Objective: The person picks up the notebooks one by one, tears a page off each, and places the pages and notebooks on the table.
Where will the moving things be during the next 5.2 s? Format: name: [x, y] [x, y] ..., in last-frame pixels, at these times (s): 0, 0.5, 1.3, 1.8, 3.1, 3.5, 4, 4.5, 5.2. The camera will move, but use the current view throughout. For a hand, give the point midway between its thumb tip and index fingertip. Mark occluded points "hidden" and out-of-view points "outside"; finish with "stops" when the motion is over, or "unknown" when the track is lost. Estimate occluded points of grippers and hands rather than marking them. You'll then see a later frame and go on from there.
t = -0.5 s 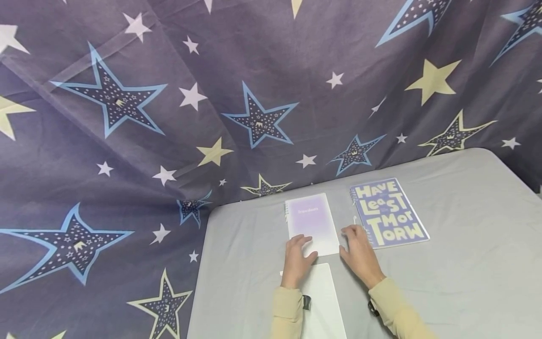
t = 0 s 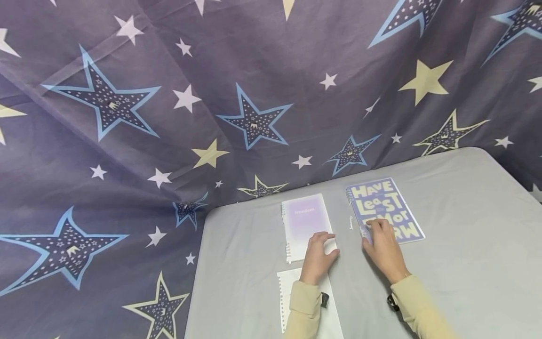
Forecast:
left hand: [328, 241] [353, 243] [372, 239] [372, 236] [370, 232] [369, 232] [368, 232] [366, 231] [365, 228]
right hand: [358, 230] [391, 228] [402, 229] [402, 228] [404, 219] [403, 214] [394, 214] [386, 215] [373, 217]

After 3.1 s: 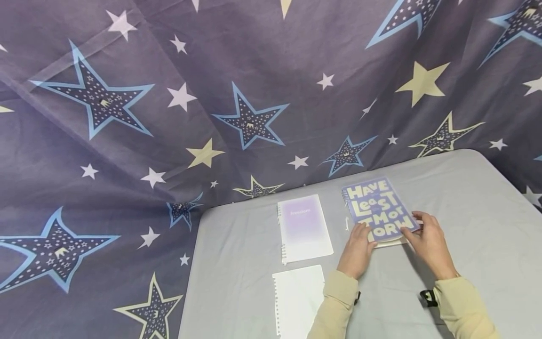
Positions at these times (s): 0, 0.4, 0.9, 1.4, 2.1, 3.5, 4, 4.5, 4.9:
blue spiral notebook with large lettering: [379, 211] [377, 209] [375, 209] [372, 209] [371, 212] [362, 215] [359, 216] stops
left hand: [366, 233] [365, 233] [364, 233] [362, 232] [361, 230] [317, 221] [310, 232] [306, 239] [305, 243]
right hand: [400, 220] [399, 216] [390, 215] [383, 216] [369, 218] [328, 236] [321, 243] [319, 250] [320, 251]

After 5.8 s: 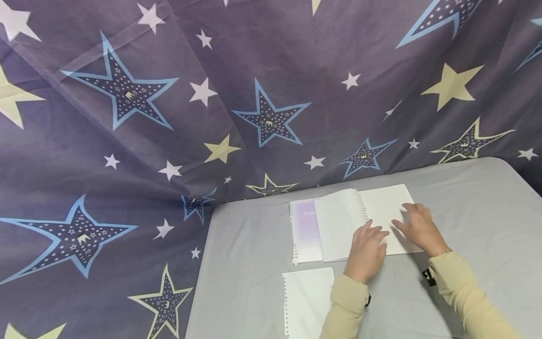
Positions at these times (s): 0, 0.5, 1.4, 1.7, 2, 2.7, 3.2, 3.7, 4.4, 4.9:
white notebook page: [394, 218] [394, 218] [392, 219] [391, 218] [390, 219] [386, 220] [383, 221] [377, 225] [376, 238] [380, 240]
right hand: [390, 213] [394, 210] [396, 200] [395, 202] [393, 211] [386, 226] [380, 234] [377, 242] [385, 252] [393, 251]

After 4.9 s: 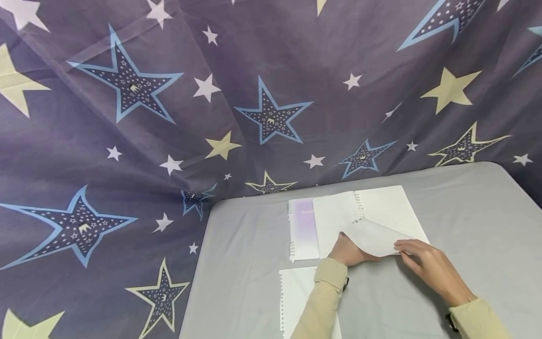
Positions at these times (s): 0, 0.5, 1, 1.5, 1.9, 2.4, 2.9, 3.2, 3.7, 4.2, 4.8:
white notebook page: [377, 238] [381, 250] [380, 262] [383, 276] [385, 287] [385, 298] [396, 310] [396, 305] [387, 278] [394, 259] [395, 282]
left hand: [370, 239] [359, 231] [359, 227] [359, 237] [361, 238] [363, 238] [363, 239] [362, 237] [351, 249] [356, 266] [351, 266]
right hand: [389, 250] [395, 261] [396, 277] [402, 295] [402, 310] [400, 319] [405, 318] [408, 307] [410, 277] [418, 256] [408, 262]

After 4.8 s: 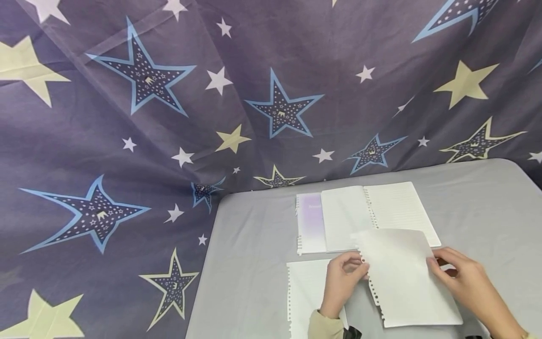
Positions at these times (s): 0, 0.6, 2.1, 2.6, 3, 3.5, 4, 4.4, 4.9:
white notebook page: [406, 275] [403, 290] [397, 293] stops
left hand: [360, 260] [361, 269] [343, 250] [323, 229] [321, 229] [321, 229] [320, 227] stops
right hand: [418, 257] [414, 278] [389, 249] [361, 240] [355, 238] [355, 238] [356, 237] [354, 238] [339, 238]

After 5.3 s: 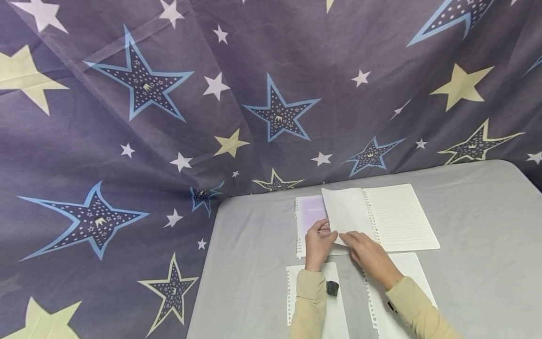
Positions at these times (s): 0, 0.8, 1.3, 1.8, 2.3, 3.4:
blue spiral notebook with large lettering: [376, 218] [381, 217] [389, 217] [393, 216] stops
left hand: [326, 225] [337, 218] [352, 219] [362, 225] [372, 226] [385, 236]
right hand: [337, 239] [348, 232] [355, 227] [370, 227] [388, 226] [414, 235]

